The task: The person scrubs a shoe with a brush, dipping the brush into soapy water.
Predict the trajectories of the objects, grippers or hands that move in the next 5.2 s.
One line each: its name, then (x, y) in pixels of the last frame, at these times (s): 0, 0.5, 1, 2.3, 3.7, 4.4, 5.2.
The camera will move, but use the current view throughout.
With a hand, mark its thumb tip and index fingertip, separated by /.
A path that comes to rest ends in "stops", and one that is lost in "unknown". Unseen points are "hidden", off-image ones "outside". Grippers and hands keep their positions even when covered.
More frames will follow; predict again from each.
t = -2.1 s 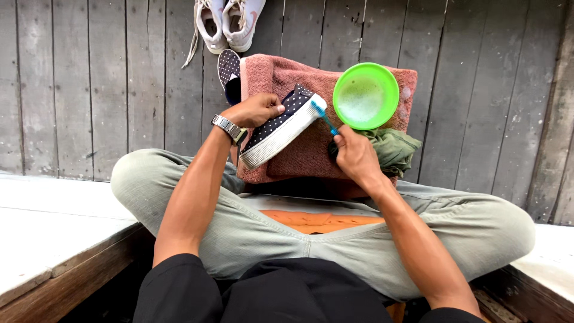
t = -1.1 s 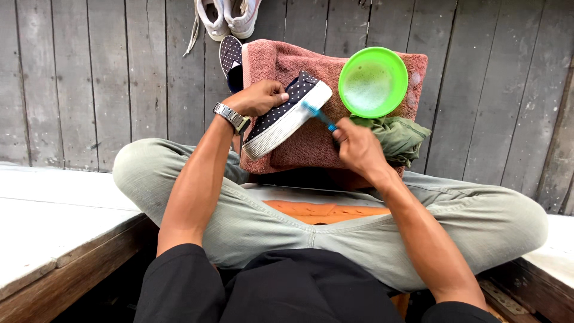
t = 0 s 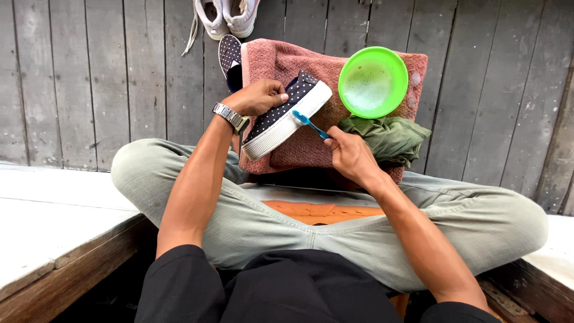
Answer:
navy polka-dot shoe with white sole: (287, 115) (287, 115) (286, 115) (288, 115) (287, 110) (291, 104) (293, 104)
blue toothbrush: (313, 127) (324, 116) (339, 102) (340, 100) (342, 101) (343, 98) (348, 97)
left hand: (284, 97)/(286, 100) (283, 97)/(285, 100) (284, 95)/(286, 98) (284, 95)/(286, 98) (292, 89)/(288, 102) stops
right hand: (326, 141)/(328, 141) (335, 135)/(337, 137) (349, 121)/(350, 127) (352, 119)/(351, 124) (354, 114)/(356, 130) (353, 110)/(356, 124) (358, 109)/(361, 124)

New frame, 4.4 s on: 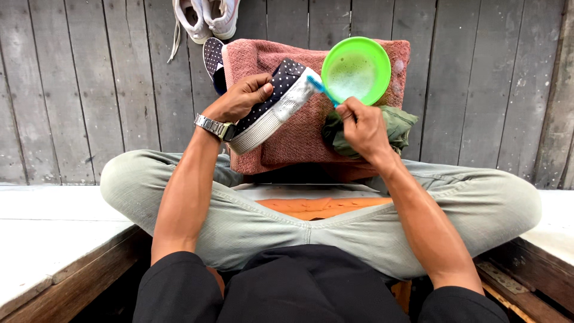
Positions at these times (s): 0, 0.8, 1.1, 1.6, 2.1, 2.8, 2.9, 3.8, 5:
blue toothbrush: (326, 93) (332, 92) (328, 93) (335, 87) (328, 92) (321, 96) (311, 109) (311, 109) (305, 111)
right hand: (338, 104)/(342, 118) (343, 103)/(347, 117) (340, 104)/(347, 118) (347, 99)/(352, 111) (342, 103)/(350, 114) (333, 108)/(337, 120) (324, 118)/(330, 127) (319, 124)/(323, 129) (314, 124)/(317, 133)

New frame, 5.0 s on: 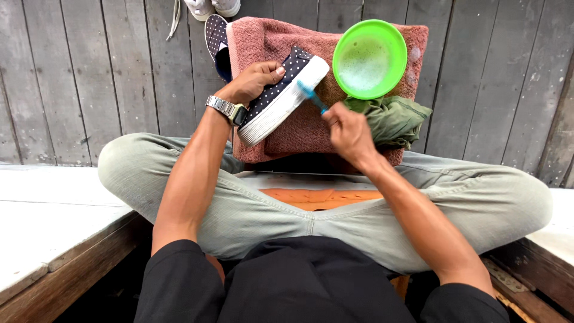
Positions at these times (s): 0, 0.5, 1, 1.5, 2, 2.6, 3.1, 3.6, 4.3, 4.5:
navy polka-dot shoe with white sole: (283, 95) (284, 95) (284, 97) (286, 96) (285, 97) (288, 101) (294, 86) stops
blue toothbrush: (315, 99) (309, 103) (299, 117) (313, 101) (303, 113) (312, 106) (323, 95) (322, 93) (307, 104) (317, 93)
left hand: (288, 72)/(287, 80) (284, 71)/(283, 77) (285, 74)/(283, 78) (287, 72)/(283, 79) (286, 72)/(283, 79) (279, 104)/(276, 102) (281, 85)/(281, 89) (279, 78)/(279, 85) (280, 76)/(272, 87) (280, 76)/(272, 88)
right hand: (323, 113)/(326, 122) (325, 118)/(325, 123) (314, 130)/(320, 136) (325, 115)/(336, 122) (323, 129)/(318, 128) (326, 119)/(334, 126) (337, 108)/(342, 115) (334, 106)/(341, 114) (326, 121)/(322, 123) (331, 107)/(339, 114)

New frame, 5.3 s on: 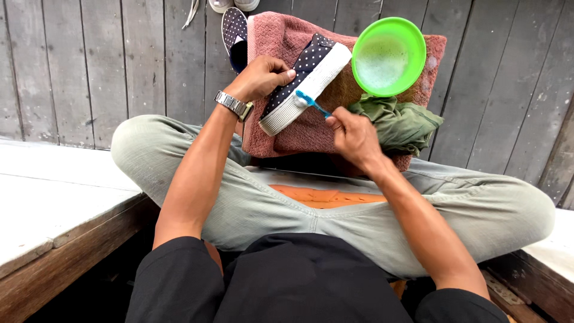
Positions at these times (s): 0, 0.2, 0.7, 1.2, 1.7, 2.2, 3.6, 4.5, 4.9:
blue toothbrush: (316, 106) (323, 100) (326, 98) (320, 104) (310, 114) (312, 110) (311, 110) (313, 107) (316, 105)
right hand: (331, 120)/(337, 127) (339, 117)/(336, 120) (340, 114)/(342, 120) (334, 119)/(337, 126) (336, 134)/(324, 129) (335, 130)/(326, 127) (328, 126)/(334, 132) (328, 121)/(338, 129) (337, 122)/(330, 121)

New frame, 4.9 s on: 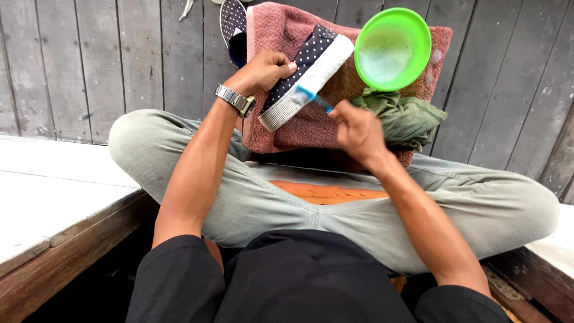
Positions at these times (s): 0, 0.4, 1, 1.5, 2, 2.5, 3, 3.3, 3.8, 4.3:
navy polka-dot shoe with white sole: (306, 77) (305, 77) (305, 77) (305, 77) (306, 77) (305, 79) (294, 88) stops
blue toothbrush: (317, 100) (334, 85) (317, 99) (337, 82) (325, 92) (344, 75) (343, 83) (329, 94) (332, 89) (323, 95)
left hand: (297, 67)/(287, 80) (296, 66)/(286, 78) (295, 67)/(284, 78) (295, 66)/(285, 78) (296, 67)/(285, 78) (293, 61)/(280, 74) (286, 69)/(269, 77) stops
right hand: (339, 117)/(332, 116) (345, 102)/(349, 111) (337, 115)/(333, 117) (350, 99)/(357, 106) (343, 107)/(340, 110) (356, 94)/(361, 103) (354, 103)/(359, 112) (343, 108)/(349, 116) (345, 108)/(346, 111) (336, 109)/(345, 116)

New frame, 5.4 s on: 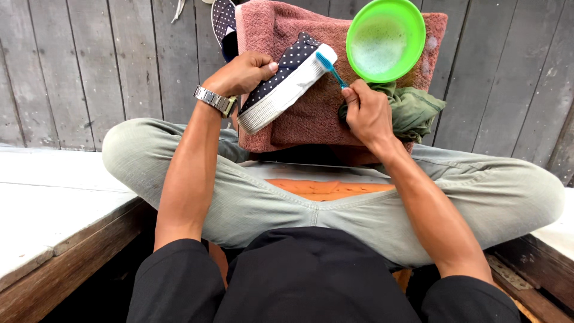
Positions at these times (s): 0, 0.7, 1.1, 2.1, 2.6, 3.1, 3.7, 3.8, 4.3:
blue toothbrush: (334, 72) (326, 80) (339, 69) (345, 61) (328, 75) (334, 71) (330, 76) (314, 91) (311, 94)
right hand: (347, 89)/(354, 98) (340, 98)/(344, 103) (347, 88)/(354, 100) (355, 80)/(356, 93) (341, 92)/(350, 102) (350, 89)/(345, 95) (341, 95)/(348, 105) (340, 113)/(328, 111) (328, 112)/(328, 117)

